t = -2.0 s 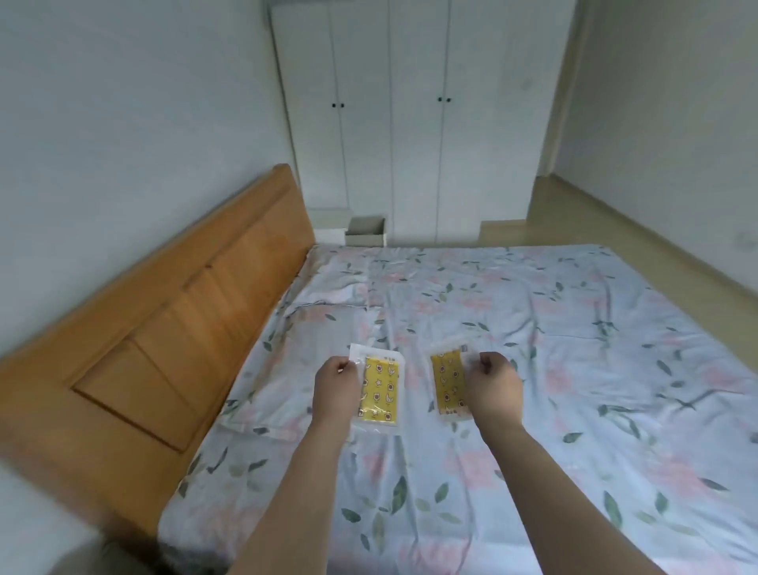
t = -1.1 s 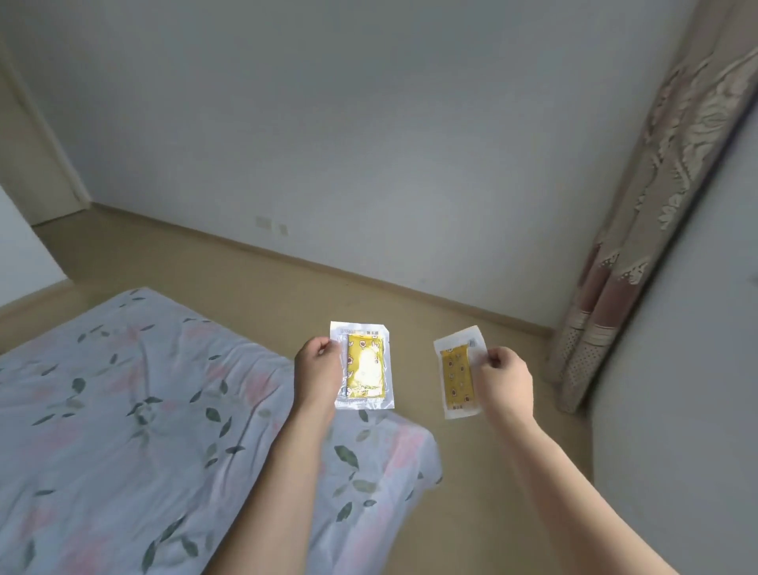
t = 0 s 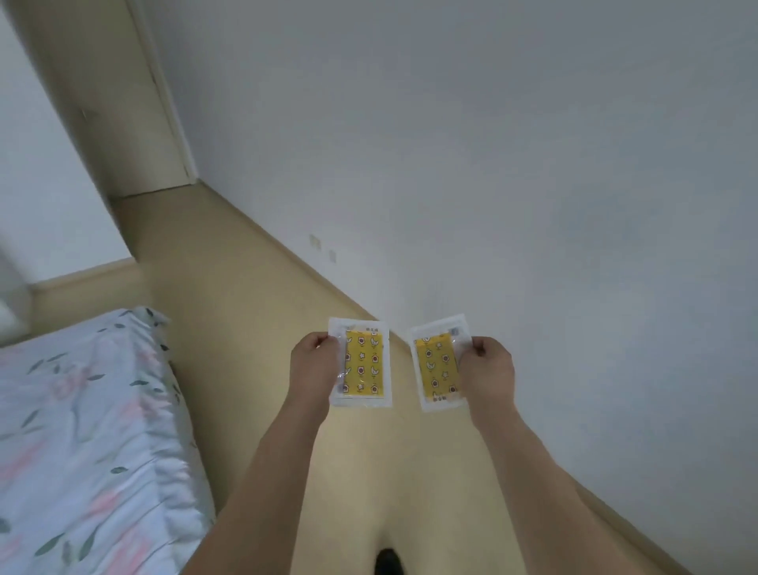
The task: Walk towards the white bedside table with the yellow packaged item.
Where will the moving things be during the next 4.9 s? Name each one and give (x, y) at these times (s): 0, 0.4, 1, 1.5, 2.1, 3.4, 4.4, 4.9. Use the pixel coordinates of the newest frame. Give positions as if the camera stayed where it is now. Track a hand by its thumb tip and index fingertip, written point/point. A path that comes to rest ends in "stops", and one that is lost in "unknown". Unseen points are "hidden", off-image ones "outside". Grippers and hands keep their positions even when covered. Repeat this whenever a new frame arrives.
yellow packet with white border: (362, 363) (306, 231) (250, 163) (189, 149) (92, 149) outside outside outside
yellow packet with white border: (439, 364) (359, 233) (285, 166) (223, 148) (123, 145) outside outside outside
left hand: (331, 344)/(343, 341) (283, 220)/(292, 218) (232, 153)/(239, 152) (173, 143)/(179, 140) (77, 144)/(81, 143) outside outside outside
right hand: (476, 358)/(456, 350) (382, 226)/(369, 224) (300, 159)/(290, 158) (234, 142)/(226, 142) (134, 138)/(130, 138) outside outside outside

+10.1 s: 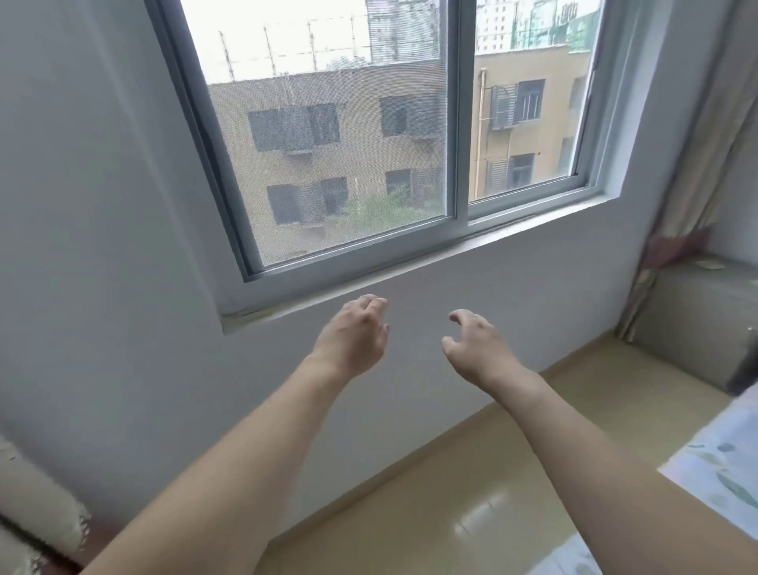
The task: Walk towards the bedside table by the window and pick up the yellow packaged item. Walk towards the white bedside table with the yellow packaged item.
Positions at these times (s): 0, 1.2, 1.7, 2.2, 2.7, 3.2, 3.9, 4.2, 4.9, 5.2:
yellow packet with white border: hidden (715, 265) (715, 265) (715, 265) (715, 265) (719, 264) (726, 266) outside outside outside
yellow packet with white border: hidden outside outside outside outside outside outside outside outside (757, 263)
left hand: (384, 322)/(382, 297) (639, 212)/(649, 204) (711, 195)/(720, 188) (743, 175)/(742, 175) outside/(757, 192) (737, 256)/(719, 261) (733, 258)/(731, 257) outside outside outside
right hand: (449, 336)/(453, 312) (680, 227)/(695, 221) (755, 202)/outside outside outside outside outside outside outside (748, 244)/(747, 241)

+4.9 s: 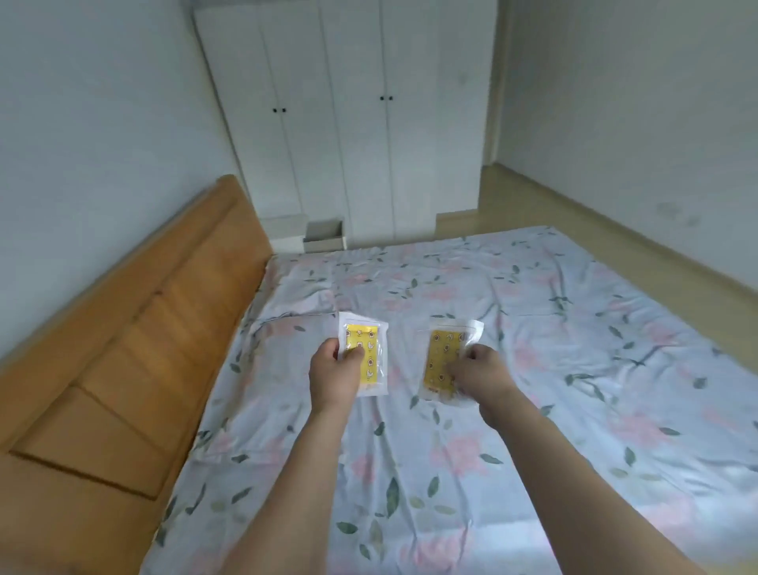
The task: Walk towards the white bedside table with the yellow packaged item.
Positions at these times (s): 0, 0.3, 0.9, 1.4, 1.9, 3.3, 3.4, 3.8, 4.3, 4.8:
yellow packet with white border: (364, 353) (711, 351) outside outside outside outside outside (674, 109) (600, 106) (536, 106)
yellow packet with white border: (448, 360) outside outside outside outside outside outside (692, 105) (613, 103) (546, 102)
left hand: (357, 353)/(353, 363) (715, 345)/(718, 349) outside outside outside outside outside (671, 108)/(675, 105) (597, 105)/(599, 105) (535, 106)/(534, 107)
right hand: (457, 373)/(460, 364) outside outside outside outside outside outside (698, 102)/(696, 101) (616, 103)/(614, 100) (547, 102)/(550, 101)

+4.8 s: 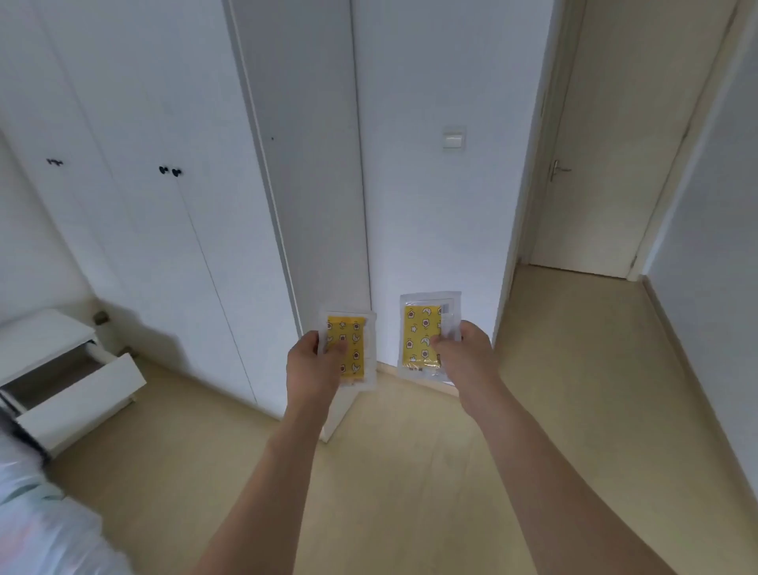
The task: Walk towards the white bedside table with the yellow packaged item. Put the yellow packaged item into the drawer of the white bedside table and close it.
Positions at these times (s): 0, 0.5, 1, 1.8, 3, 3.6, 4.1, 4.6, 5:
yellow packet with white border: (347, 349) (213, 271) (66, 281) outside (50, 403) (47, 406) (47, 406) hidden hidden
yellow packet with white border: (425, 336) (249, 243) (104, 245) outside (58, 385) stops
left hand: (337, 347)/(339, 350) (208, 279)/(211, 277) (58, 295)/(57, 289) outside (43, 401)/(46, 401) (45, 402)/(50, 402) (66, 385)/(58, 379) (64, 385)/(54, 382) (62, 385)/(48, 371)
right hand: (438, 339)/(443, 341) (270, 260)/(271, 260) (118, 269)/(114, 267) outside (70, 389)/(74, 382) (74, 387)/(75, 387) (81, 376)/(77, 375) (86, 377)/(69, 367) (82, 375)/(65, 360)

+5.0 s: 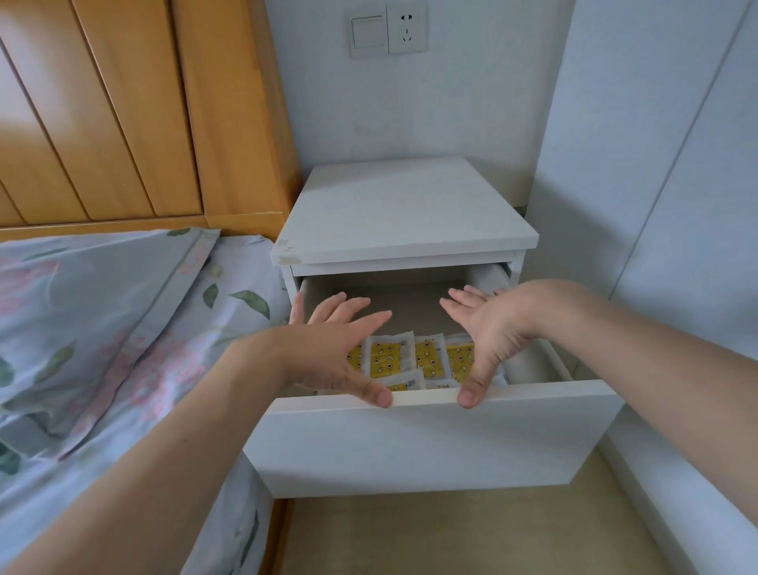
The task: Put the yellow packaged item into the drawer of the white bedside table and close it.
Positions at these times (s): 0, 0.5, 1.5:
white bedside table drawer: (429, 434) (418, 372) (403, 313)
left hand: (393, 399)/(392, 310) (388, 333)/(369, 247) (354, 286)/(356, 246)
right hand: (460, 402)/(442, 296) (443, 339)/(447, 229) (446, 287)/(452, 244)

